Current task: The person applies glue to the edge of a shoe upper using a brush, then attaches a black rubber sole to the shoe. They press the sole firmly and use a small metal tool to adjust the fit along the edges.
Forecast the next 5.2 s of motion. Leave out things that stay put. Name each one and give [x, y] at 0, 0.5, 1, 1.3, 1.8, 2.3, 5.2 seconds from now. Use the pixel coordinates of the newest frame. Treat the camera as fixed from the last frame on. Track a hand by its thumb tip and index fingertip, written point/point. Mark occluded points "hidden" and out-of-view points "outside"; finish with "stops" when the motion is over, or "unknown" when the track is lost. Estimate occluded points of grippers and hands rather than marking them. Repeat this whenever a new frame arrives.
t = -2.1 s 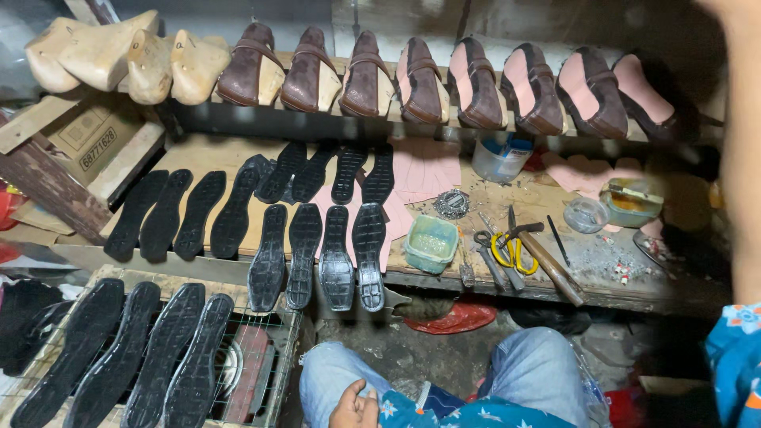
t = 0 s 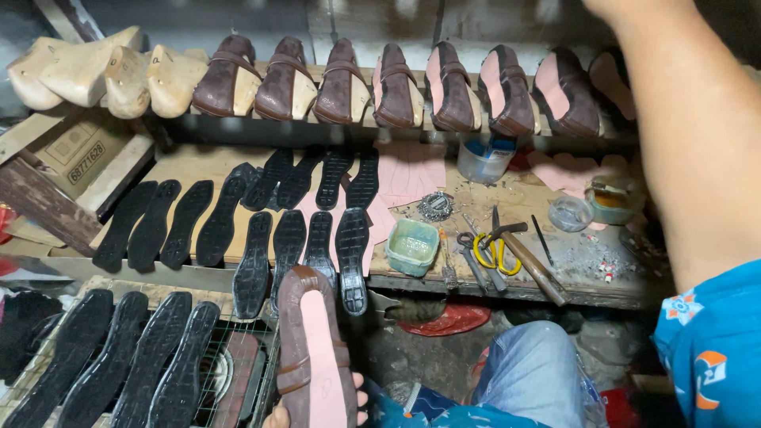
brown shoe upper on a last with pink insole: [315, 354] [313, 359] [317, 376] [317, 385] [312, 385] [305, 389] [310, 375]
left hand: [282, 398]/[326, 354] [275, 399]/[324, 361] [292, 414]/[335, 376] [287, 424]/[331, 382] [281, 422]/[327, 384] outside/[322, 386] [266, 397]/[318, 357]

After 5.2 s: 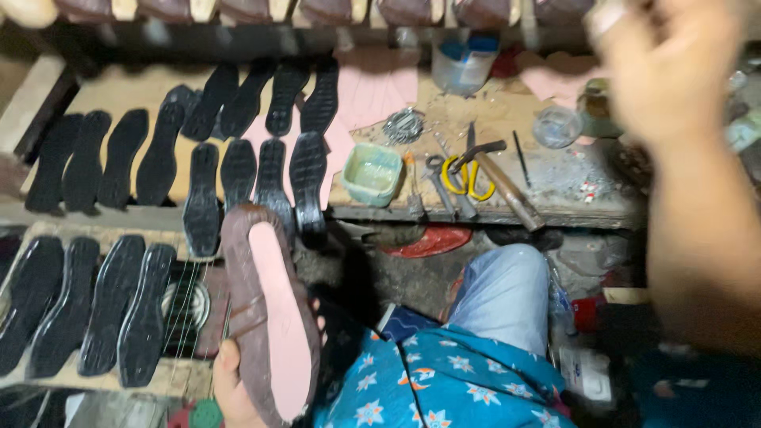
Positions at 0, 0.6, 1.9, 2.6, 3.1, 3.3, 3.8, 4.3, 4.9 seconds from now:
brown shoe upper on a last with pink insole: [271, 315] [292, 298] [288, 285] [326, 289] [322, 298] stops
glue brush with orange-tipped handle: [414, 190] [417, 171] [417, 155] [426, 207] [426, 233] [436, 220] [413, 205] [424, 239] [423, 239]
left hand: [221, 341]/[282, 295] [227, 317]/[303, 272] [231, 288]/[305, 254] [281, 289]/[338, 259] [282, 303]/[324, 260] [286, 305]/[316, 264] [281, 305]/[307, 263] [279, 297]/[323, 267] [290, 309]/[314, 264]

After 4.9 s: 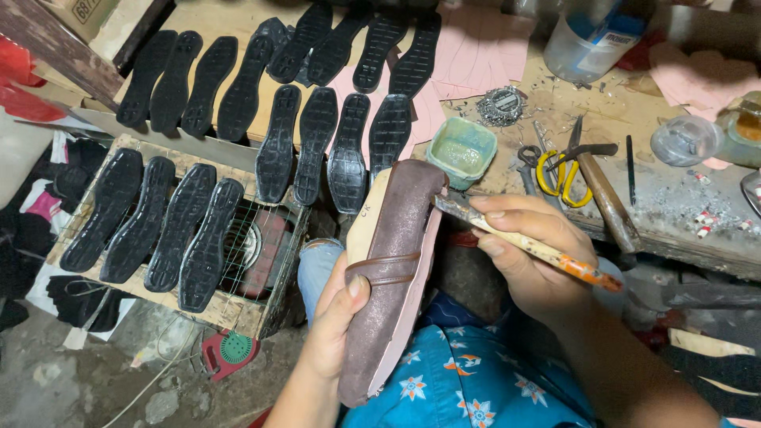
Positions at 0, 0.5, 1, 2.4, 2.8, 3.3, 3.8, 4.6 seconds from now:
glue brush with orange-tipped handle: [526, 243] [513, 249] [518, 251] [509, 265] [504, 270] [504, 270] [492, 288] [492, 297]
left hand: [360, 280]/[383, 237] [360, 279]/[378, 236] [359, 281]/[378, 235] [355, 279]/[375, 235] [354, 277]/[372, 236] [354, 280]/[374, 237] [347, 270]/[378, 233] [349, 266]/[381, 235]
right hand: [486, 239]/[498, 219] [478, 249]/[484, 227] [480, 251]/[487, 228] [473, 266]/[476, 244] [466, 273]/[469, 253] [467, 269]/[471, 246] [456, 291]/[459, 267] [453, 303]/[454, 277]

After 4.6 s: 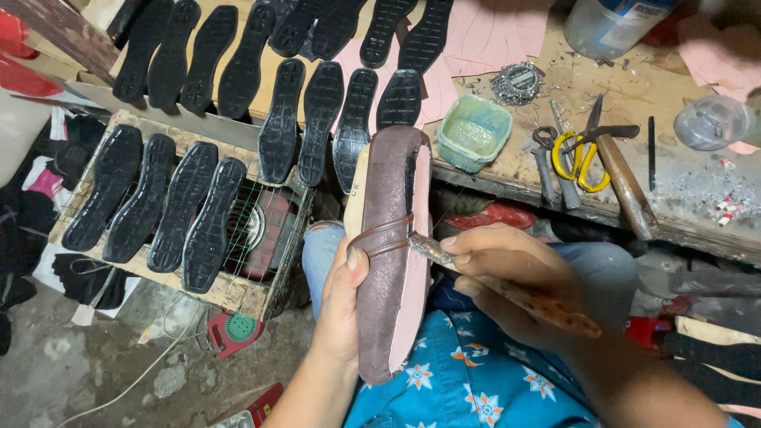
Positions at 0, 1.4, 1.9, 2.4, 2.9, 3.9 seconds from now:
brown shoe upper on a last with pink insole: [389, 253] [362, 261] [381, 250] [396, 249] [387, 235] [393, 238]
glue brush with orange-tipped handle: [504, 285] [496, 105] [548, 146] [524, 245] [517, 273] [524, 276]
left hand: [356, 252]/[388, 219] [320, 258]/[381, 233] [331, 239]/[400, 222] [355, 243]/[399, 222] [360, 254]/[376, 205] [357, 251]/[390, 209]
right hand: [463, 291]/[465, 264] [480, 119]/[490, 107] [524, 161]/[520, 149] [476, 257]/[487, 230] [472, 273]/[495, 248] [483, 280]/[495, 256]

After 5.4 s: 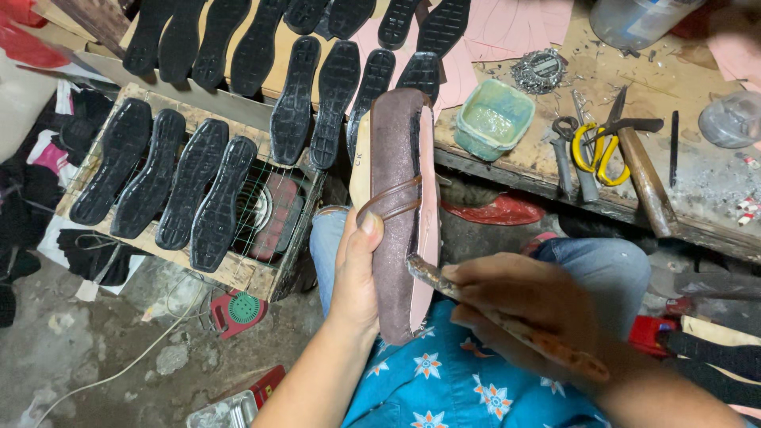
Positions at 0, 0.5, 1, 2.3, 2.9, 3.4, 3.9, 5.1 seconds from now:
brown shoe upper on a last with pink insole: [400, 214] [411, 203] [377, 193] [400, 233] [382, 184] [347, 175] [374, 190] [397, 225]
glue brush with orange-tipped handle: [505, 319] [544, 272] [631, 201] [609, 239] [642, 200] [622, 204] [615, 209] [559, 211]
left hand: [370, 218]/[394, 189] [365, 187]/[422, 177] [339, 177]/[388, 146] [343, 233]/[419, 225] [344, 179]/[403, 166] [336, 178]/[368, 160] [334, 191]/[371, 155] [342, 178]/[428, 193]
right hand: [462, 320]/[468, 293] [513, 280]/[512, 246] [691, 215]/[627, 204] [639, 227]/[588, 244] [698, 218]/[643, 208] [671, 207]/[622, 207] [652, 201]/[602, 220] [559, 197]/[541, 178]

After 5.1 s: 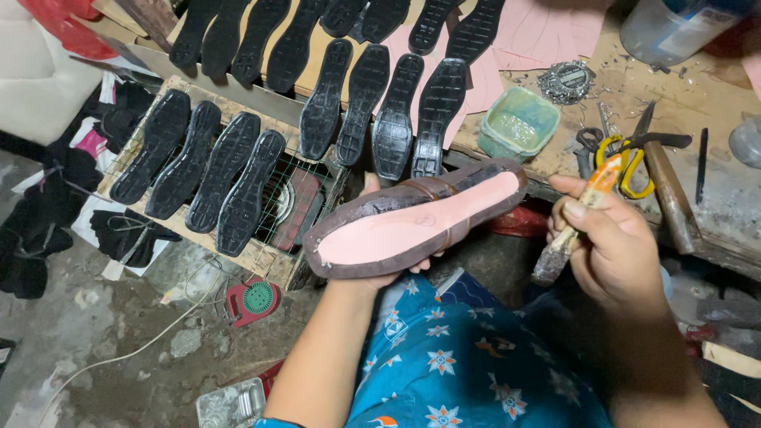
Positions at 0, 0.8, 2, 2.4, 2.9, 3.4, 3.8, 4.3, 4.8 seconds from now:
brown shoe upper on a last with pink insole: [416, 221] [386, 199] [344, 227] [338, 230] [329, 239] [318, 251] [325, 257] stops
glue brush with orange-tipped handle: [578, 218] [588, 168] [578, 139] [578, 139] [578, 139] [578, 139] [578, 139] [578, 139] hidden
black rubber sole: [396, 117] [396, 117] [396, 117] [396, 117] [396, 117] [396, 117] [395, 114] [388, 98] [495, 68]
left hand: [366, 173]/[448, 192] [371, 199]/[402, 203] [323, 206]/[337, 208] [291, 197]/[302, 186] [253, 220]/[286, 199] [238, 237]/[278, 214] [250, 243]/[299, 221] [254, 240]/[295, 217] [253, 237]/[287, 216]
right hand: [579, 206]/[562, 187] [629, 151]/[607, 154] [512, 194]/[502, 191] [403, 270]/[410, 196] [412, 263]/[401, 226] [411, 221]/[405, 199] [403, 172]/[384, 144] [397, 149]/[389, 124] outside

